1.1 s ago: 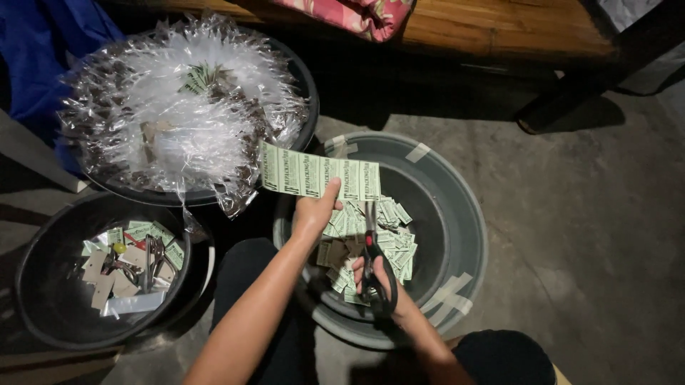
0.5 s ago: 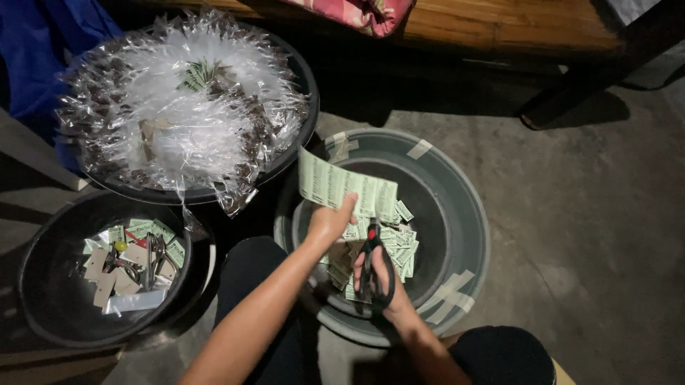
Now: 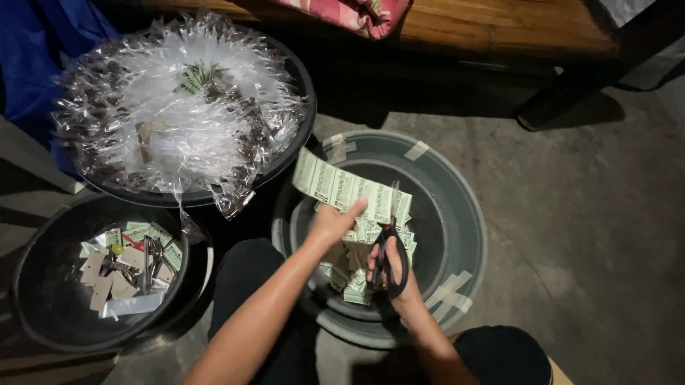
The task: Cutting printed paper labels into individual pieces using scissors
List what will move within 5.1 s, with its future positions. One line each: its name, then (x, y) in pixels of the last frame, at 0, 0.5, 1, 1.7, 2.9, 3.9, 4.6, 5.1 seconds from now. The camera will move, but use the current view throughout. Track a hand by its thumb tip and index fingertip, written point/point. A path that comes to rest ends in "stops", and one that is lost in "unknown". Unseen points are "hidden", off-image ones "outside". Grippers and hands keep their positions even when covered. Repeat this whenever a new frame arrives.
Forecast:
black scissors with red pivot: (389, 244) (375, 252) (371, 251) (378, 249) (365, 255) (388, 241) (371, 259) (372, 254)
strip of green printed labels: (345, 189) (330, 175) (343, 183) (356, 194) (345, 188) (371, 197) (346, 180) (363, 193)
left hand: (360, 202)/(353, 221) (318, 171)/(311, 174) (329, 177)/(315, 185) (342, 187)/(342, 204) (344, 186)/(345, 196) (353, 191)/(350, 200) (328, 181)/(323, 193) (346, 190)/(336, 203)
right hand: (390, 237)/(371, 256) (385, 252)/(354, 267) (380, 252)/(351, 265) (380, 247)/(363, 267) (372, 253)/(349, 274) (387, 237)/(370, 257) (376, 264)/(354, 273) (371, 257)/(360, 276)

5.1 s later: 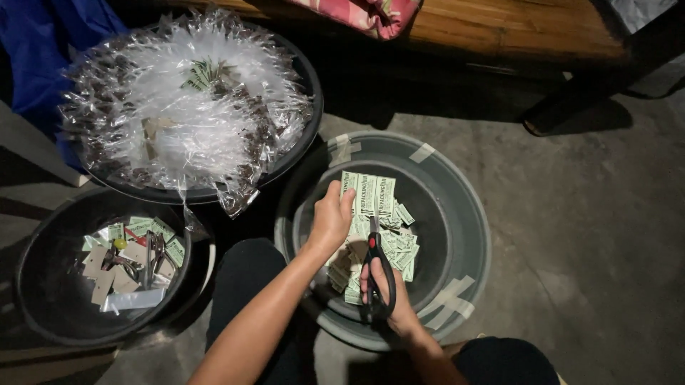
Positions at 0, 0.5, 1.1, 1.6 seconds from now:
strip of green printed labels: (367, 194) (371, 204) (346, 184) (367, 200)
left hand: (351, 190)/(340, 203) (360, 200)/(346, 211) (338, 183)/(337, 198) (357, 195)/(348, 211)

